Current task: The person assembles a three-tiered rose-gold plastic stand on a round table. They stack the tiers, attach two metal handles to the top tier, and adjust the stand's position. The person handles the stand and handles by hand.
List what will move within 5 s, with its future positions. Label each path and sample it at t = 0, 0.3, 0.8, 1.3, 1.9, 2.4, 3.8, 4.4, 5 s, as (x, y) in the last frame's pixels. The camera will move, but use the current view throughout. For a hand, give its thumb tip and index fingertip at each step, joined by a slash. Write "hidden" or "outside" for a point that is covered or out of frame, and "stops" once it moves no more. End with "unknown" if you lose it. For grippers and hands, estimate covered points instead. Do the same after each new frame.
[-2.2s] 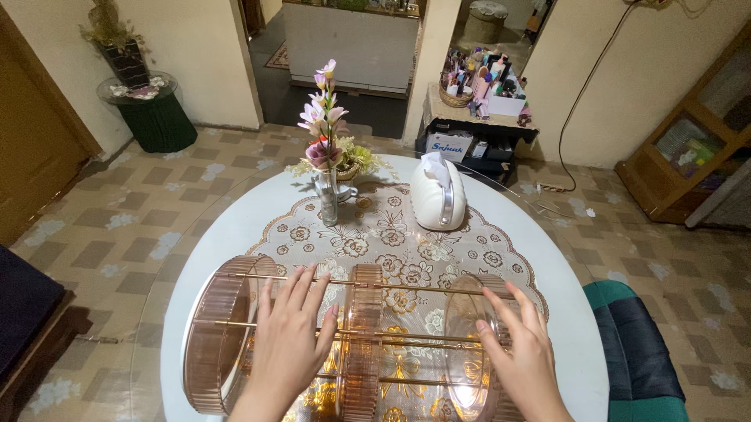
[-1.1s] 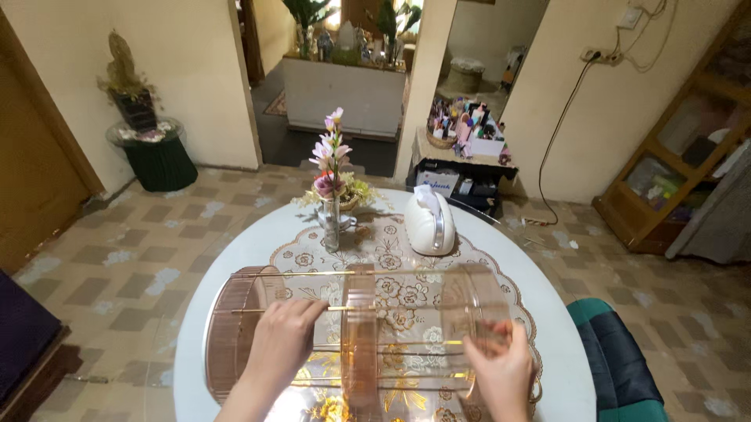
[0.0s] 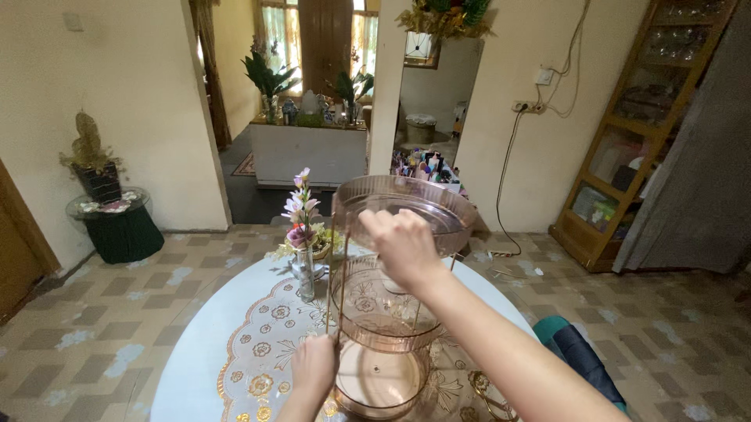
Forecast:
three-tier rose-gold plastic stand: (387, 299) (383, 293) (383, 297) (383, 299) (387, 295) (389, 291) (382, 286) stops
gold U-shaped metal handle: (486, 389) (486, 389) (486, 389) hidden hidden hidden (487, 374) (481, 368) (491, 310)
left hand: (334, 343)/(331, 349) (336, 347)/(332, 351) (385, 401)/(391, 386) (345, 332)/(316, 301) (371, 339)/(357, 309) (396, 360)/(382, 325) (376, 343)/(371, 340) (374, 343)/(367, 341) (378, 340)/(370, 336)
right hand: (390, 237)/(371, 222) (366, 269)/(370, 225) (472, 268)/(501, 242) (423, 303)/(453, 269) (429, 304)/(455, 278) (445, 312)/(467, 288) (495, 405)/(492, 400) (482, 384)/(479, 386) (494, 318)/(497, 319)

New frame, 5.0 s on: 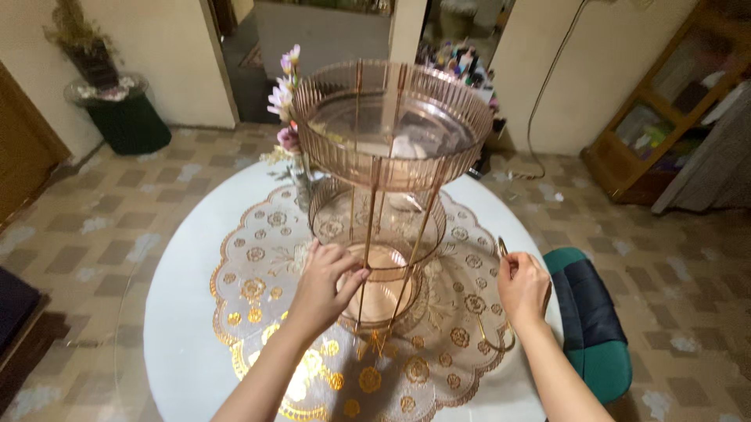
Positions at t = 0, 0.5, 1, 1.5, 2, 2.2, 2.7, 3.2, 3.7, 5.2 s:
three-tier rose-gold plastic stand: (378, 211) (377, 216) (361, 215) (362, 213) (362, 213) (362, 213) (362, 213) (358, 193) (356, 196) (359, 207)
gold U-shaped metal handle: (503, 250) (518, 178) (451, 309) (452, 337) (456, 348) (456, 348) (456, 348) hidden hidden (449, 342)
gold U-shaped metal handle: (498, 340) (498, 340) (498, 340) (498, 340) (502, 330) (502, 335) (519, 314) (567, 100) (359, 87) (362, 129)
left hand: (366, 273)/(359, 267) (365, 286)/(358, 257) (334, 309)/(305, 256) (324, 368)/(296, 321) (326, 364)/(301, 321) (323, 366)/(299, 324) (348, 311)/(318, 268) (417, 211)/(384, 161) (349, 192)/(318, 156) (395, 219)/(379, 157)
right hand: (504, 258)/(508, 258) (526, 213)/(533, 208) (461, 332)/(463, 326) (462, 366)/(455, 357) (492, 350)/(492, 332) (503, 357)/(500, 352) (515, 314)/(519, 314) (541, 159)/(546, 151) (388, 129)/(394, 127) (443, 369)/(449, 362)

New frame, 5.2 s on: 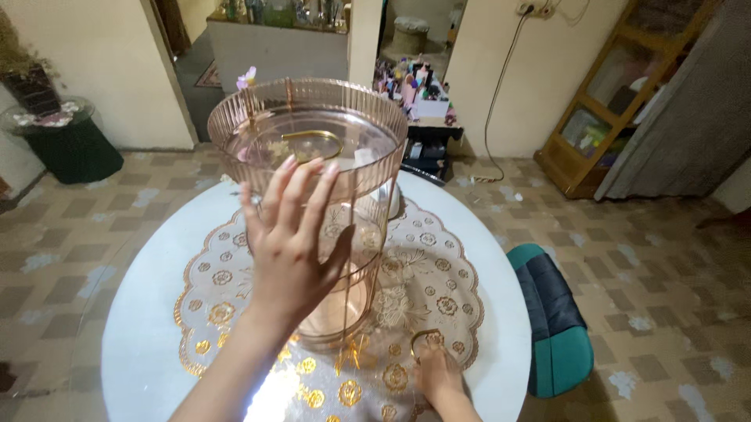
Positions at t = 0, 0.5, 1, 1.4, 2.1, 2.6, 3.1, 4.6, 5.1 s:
gold U-shaped metal handle: (425, 341) (448, 330) (457, 246) (384, 276) (366, 252) (360, 231) (364, 233) (341, 105) (340, 110)
left hand: (353, 226)/(331, 168) (352, 227)/(333, 164) (349, 255)/(322, 201) (365, 291)/(372, 251) (333, 245)/(339, 225) (334, 252)/(339, 247) (332, 239)/(341, 244) (294, 154)/(294, 142) (296, 162)/(293, 154)
right hand: (420, 368)/(426, 361) (448, 331)/(447, 334) (470, 267)/(472, 262) (409, 284)/(404, 274) (389, 251)/(386, 234) (391, 253)/(391, 221) (402, 257)/(388, 237) (377, 131)/(370, 129) (380, 131)/(371, 127)

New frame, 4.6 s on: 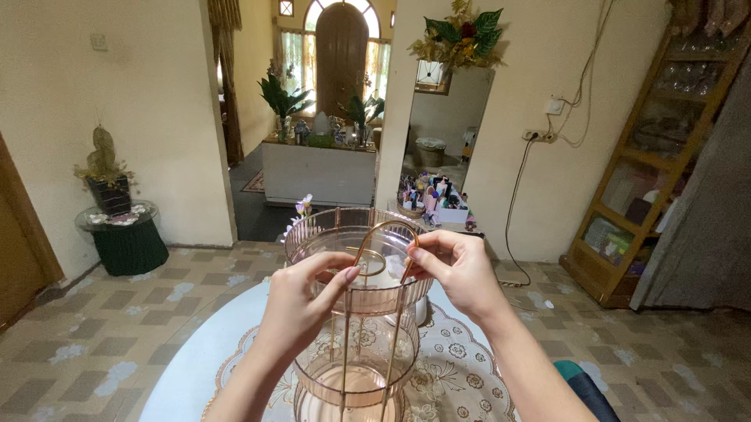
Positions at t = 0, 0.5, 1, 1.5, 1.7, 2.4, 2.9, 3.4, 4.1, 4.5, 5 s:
gold U-shaped metal handle: (390, 234) (389, 239) (382, 238) (375, 240) (375, 239) (376, 241) (377, 235) (377, 233) (374, 240) stops
right hand: (415, 252)/(409, 249) (417, 252)/(410, 248) (410, 254)/(400, 250) (405, 259)/(395, 255) (402, 257)/(393, 251) (408, 252)/(398, 251) (409, 247)/(395, 236) (407, 237)/(395, 231) (404, 245)/(393, 242) stops

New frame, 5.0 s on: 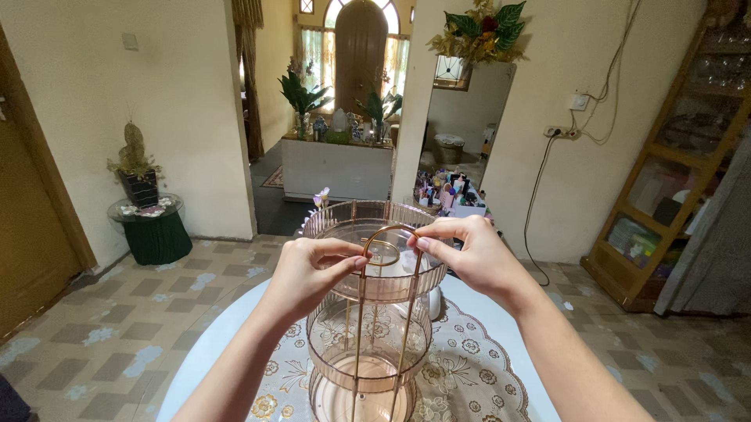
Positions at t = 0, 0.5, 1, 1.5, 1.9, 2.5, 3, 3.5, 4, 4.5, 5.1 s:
right hand: (423, 244)/(410, 240) (422, 244)/(410, 240) (422, 264)/(417, 256) (418, 261)/(416, 253) (417, 263)/(413, 255) (417, 266)/(414, 253) (418, 264)/(414, 258) (421, 266)/(412, 253) (424, 257)/(415, 250) (413, 261)/(414, 253) (416, 262)/(404, 254)

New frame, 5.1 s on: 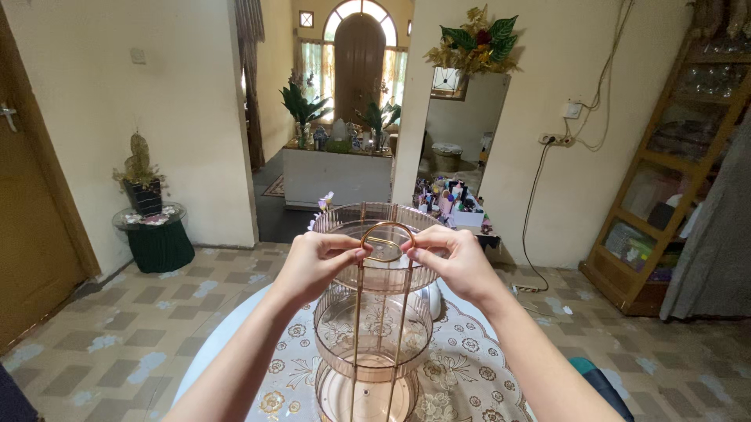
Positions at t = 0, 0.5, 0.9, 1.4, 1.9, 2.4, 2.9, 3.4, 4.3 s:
left hand: (364, 252)/(368, 244) (366, 250)/(361, 244) (367, 256)/(366, 246) (371, 268)/(362, 219) (370, 265)/(369, 219) (376, 263)/(372, 216) (371, 259)/(373, 242) (368, 252)/(367, 244) (366, 258)/(365, 250)
right hand: (415, 254)/(404, 247) (413, 253)/(409, 249) (418, 257)/(410, 245) (416, 265)/(421, 236) (421, 265)/(424, 231) (423, 254)/(413, 239) (421, 255)/(414, 247) stops

